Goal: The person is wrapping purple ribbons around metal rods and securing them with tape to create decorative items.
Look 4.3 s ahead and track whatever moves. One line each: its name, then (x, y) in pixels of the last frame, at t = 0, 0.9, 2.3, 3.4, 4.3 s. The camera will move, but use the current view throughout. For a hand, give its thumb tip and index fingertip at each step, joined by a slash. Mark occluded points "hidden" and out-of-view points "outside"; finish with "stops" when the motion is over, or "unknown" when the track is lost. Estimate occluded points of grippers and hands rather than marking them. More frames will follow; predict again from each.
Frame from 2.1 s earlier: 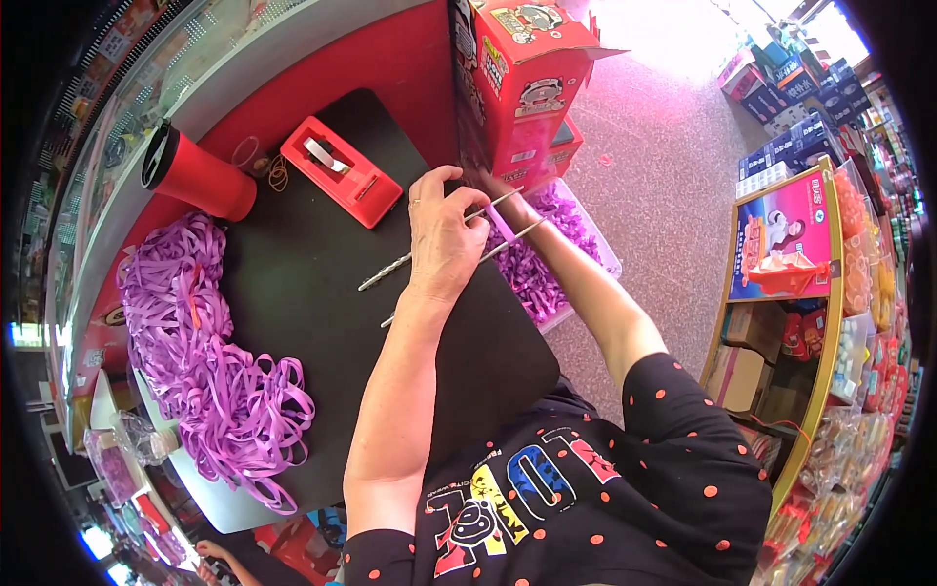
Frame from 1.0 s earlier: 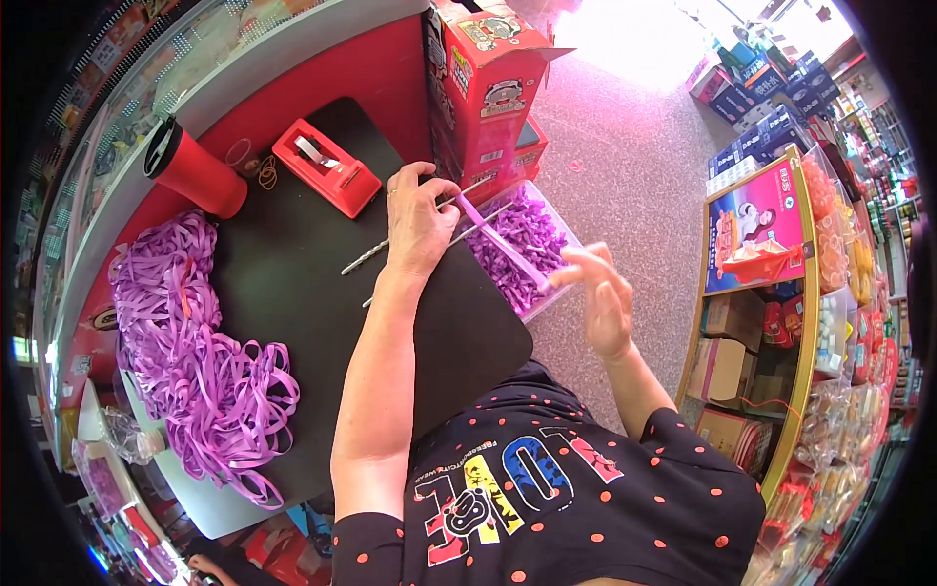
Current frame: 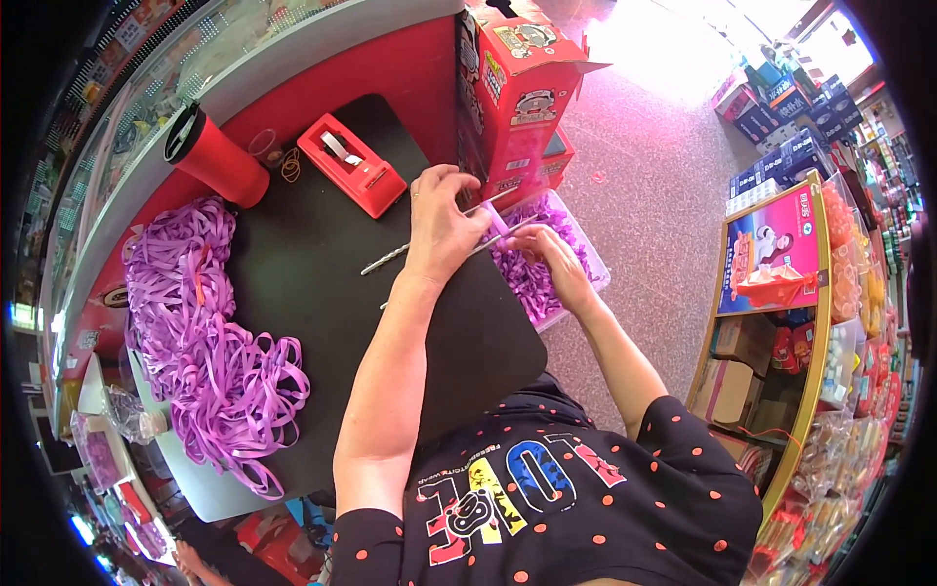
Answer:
piece of clear tape: hidden hidden (363, 148) (414, 171) (537, 247)
left hand: (476, 208)/(473, 185) (488, 224)/(525, 216) unknown
right hand: (542, 230)/(515, 231) (523, 214)/(518, 209) (367, 147)/(383, 152) (421, 175)/(430, 175) (551, 253)/(548, 247)

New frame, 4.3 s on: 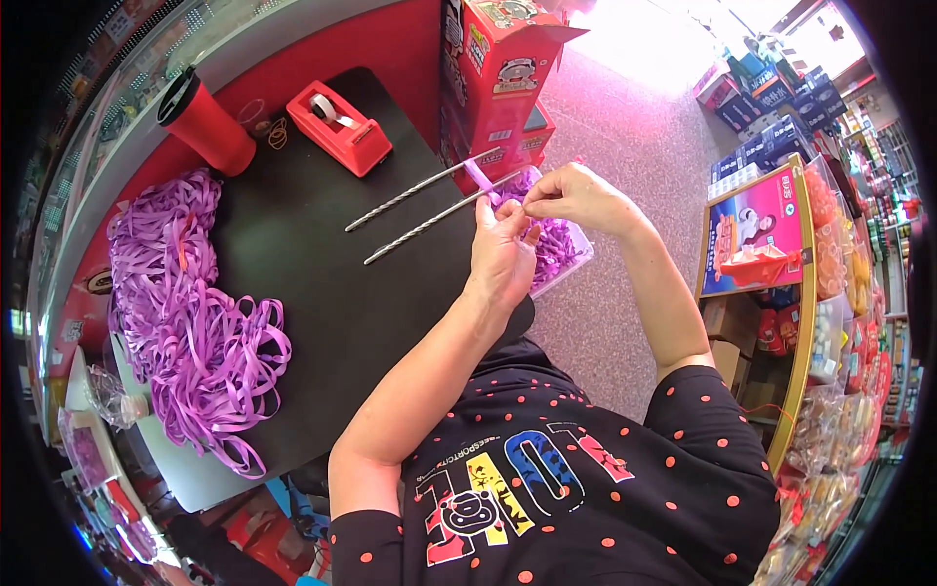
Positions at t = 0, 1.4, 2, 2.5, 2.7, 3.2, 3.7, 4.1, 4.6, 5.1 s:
piece of clear tape: (520, 207) (481, 174) hidden hidden hidden hidden hidden hidden hidden hidden
left hand: (523, 202)/(499, 181) (529, 208)/(494, 187) (532, 218)/(495, 186) (525, 225)/(489, 203) (525, 227)/(488, 203) (524, 224)/(493, 191) (528, 231)/(490, 187) (518, 223)/(496, 185) (508, 220)/(495, 188) (509, 218)/(496, 188)
right hand: (533, 211)/(530, 208) (485, 176)/(493, 173) (505, 161)/(493, 171) (469, 181)/(455, 193) (476, 185)/(466, 194) (482, 179)/(482, 184) (490, 164)/(484, 180) (496, 163)/(490, 176) (471, 192)/(465, 199) (482, 189)/(483, 190)

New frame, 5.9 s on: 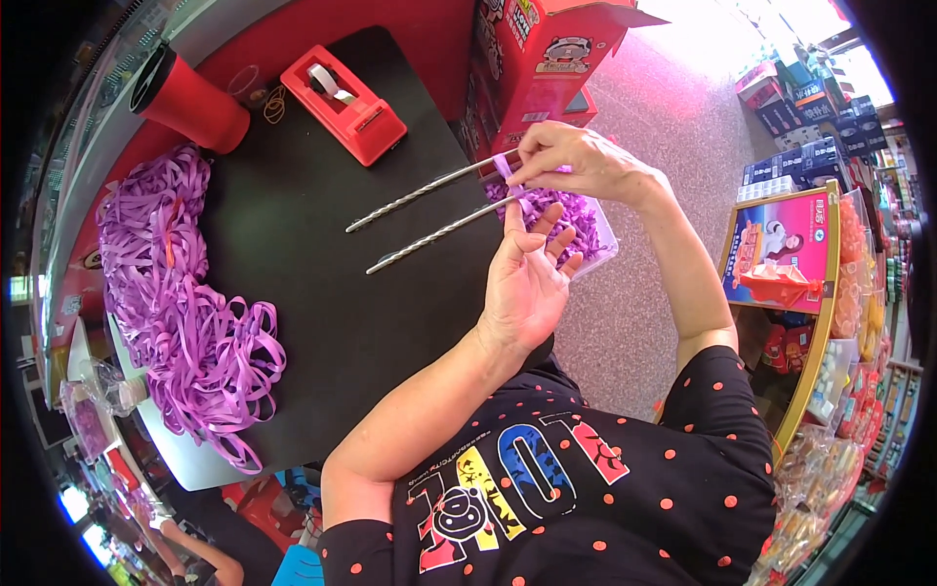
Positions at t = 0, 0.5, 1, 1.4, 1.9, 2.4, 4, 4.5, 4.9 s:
purple ribbon: (508, 174) (503, 174) (571, 156) hidden hidden hidden hidden hidden hidden
purple ribbon: hidden hidden hidden hidden (187, 388) (210, 394) (74, 424) (85, 442) (87, 446)
left hand: (542, 234)/(528, 190) (546, 233)/(526, 188) (492, 369)/(501, 284) (249, 337)/(239, 333) (176, 388)/(173, 376) (201, 402)/(204, 396) (68, 462)/(63, 449) unknown
right hand: (538, 188)/(523, 179) (509, 148)/(501, 131) (559, 135)/(554, 132) (581, 181)/(575, 169) (611, 245)/(604, 232) (423, 306)/(399, 292) (227, 285)/(225, 277) (232, 288)/(225, 277) (215, 405)/(195, 381)

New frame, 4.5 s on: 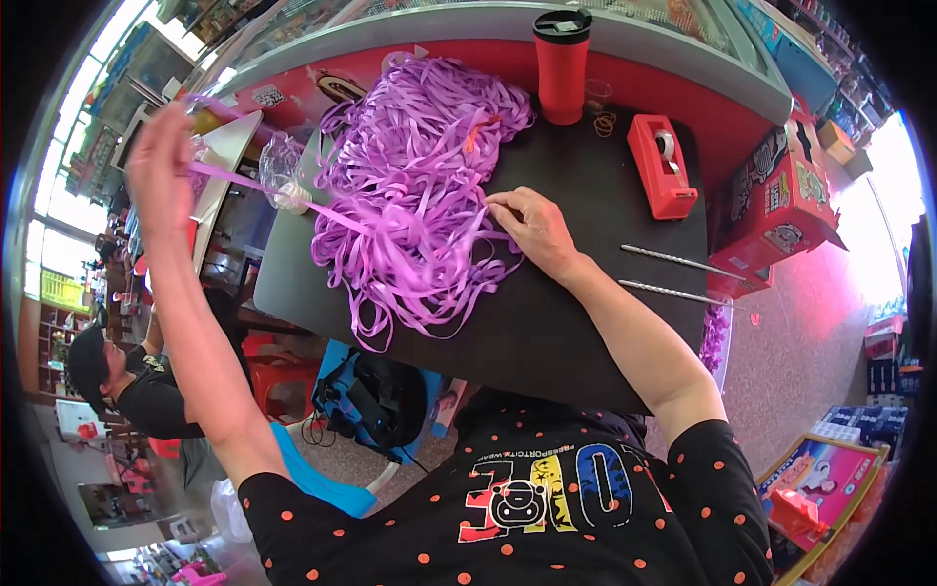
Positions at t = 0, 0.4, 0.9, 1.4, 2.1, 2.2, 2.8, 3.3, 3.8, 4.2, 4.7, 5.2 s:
purple ribbon: (234, 177) (244, 180) (483, 171) (818, 282) (722, 285) (720, 282) (707, 279) (693, 288) (685, 298) (678, 308) stops
left hand: (159, 117)/(165, 103) (222, 91)/(229, 84) (441, 154)/(448, 151) (811, 267)/(807, 268) (733, 252)/(734, 251) (729, 249)/(731, 245) (712, 271)/(711, 266) unknown
right hand: (495, 209)/(493, 197) (417, 270)/(413, 239) (526, 120)/(485, 95) (831, 294)/(818, 291) (731, 287)/(715, 289) (725, 286)/(710, 287) (716, 281)/(702, 277) (700, 284)/(698, 277) (670, 326)/(671, 322) (657, 344)/(658, 339) (658, 343)/(657, 341) (643, 343)/(644, 341)

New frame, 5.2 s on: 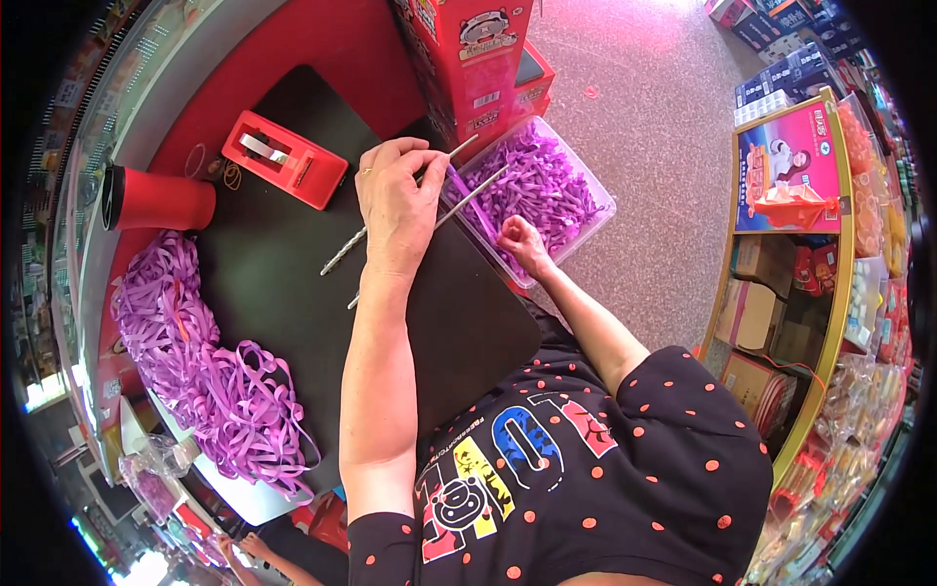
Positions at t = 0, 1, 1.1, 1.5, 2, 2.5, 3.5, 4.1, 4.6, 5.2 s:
purple ribbon: (474, 205) (532, 253) (532, 251) (554, 249) (569, 247) (544, 237) (459, 114) (409, 121) (481, 173) (503, 219)
right hand: (499, 238)/(499, 235) (605, 357)/(609, 350) (605, 355)/(608, 347) (648, 352)/(649, 339) (693, 336)/(694, 325) (624, 325)/(620, 303) (603, 18)/outside (382, 11)/(353, 29) (458, 152)/(444, 137) (595, 279)/(575, 247)

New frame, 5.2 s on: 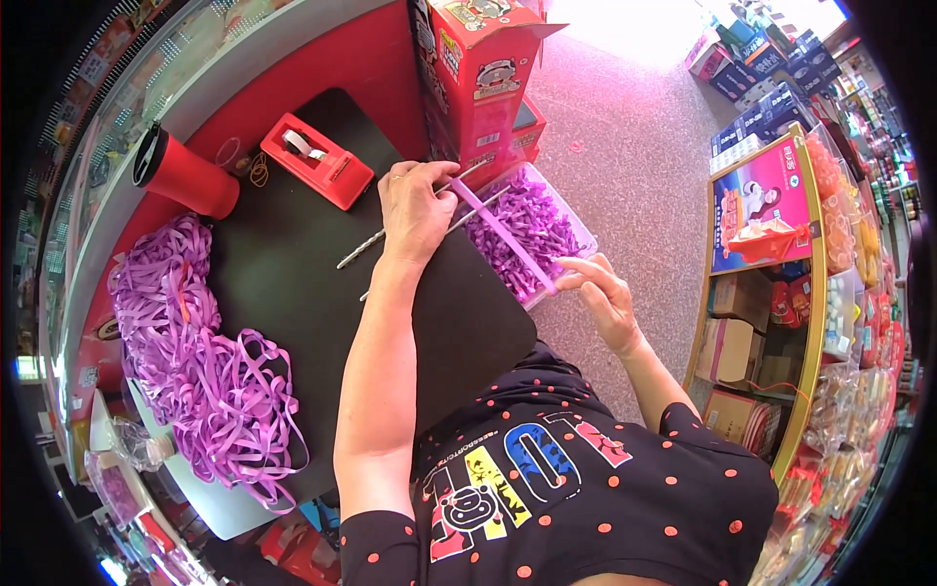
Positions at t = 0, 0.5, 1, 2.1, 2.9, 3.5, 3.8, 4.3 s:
purple ribbon: (502, 234) (469, 175) (468, 195) (468, 198) (471, 191) stops
piece of clear tape: hidden hidden hidden hidden hidden (323, 143) (331, 129) (351, 155)
left hand: (444, 193)/(453, 169) (446, 194)/(433, 143) (444, 189)/(398, 123) (466, 199)/(504, 190) (467, 206)/(501, 181) (469, 202)/(495, 190) (469, 200)/(495, 194) (470, 199)/(500, 181)
right hand: (582, 285)/(564, 260) (531, 103)/(482, 80) (454, 128)/(431, 130) (497, 185)/(487, 187) (340, 131)/(348, 143) (331, 140)/(343, 142) (340, 120)/(348, 126) (362, 155)/(370, 158)

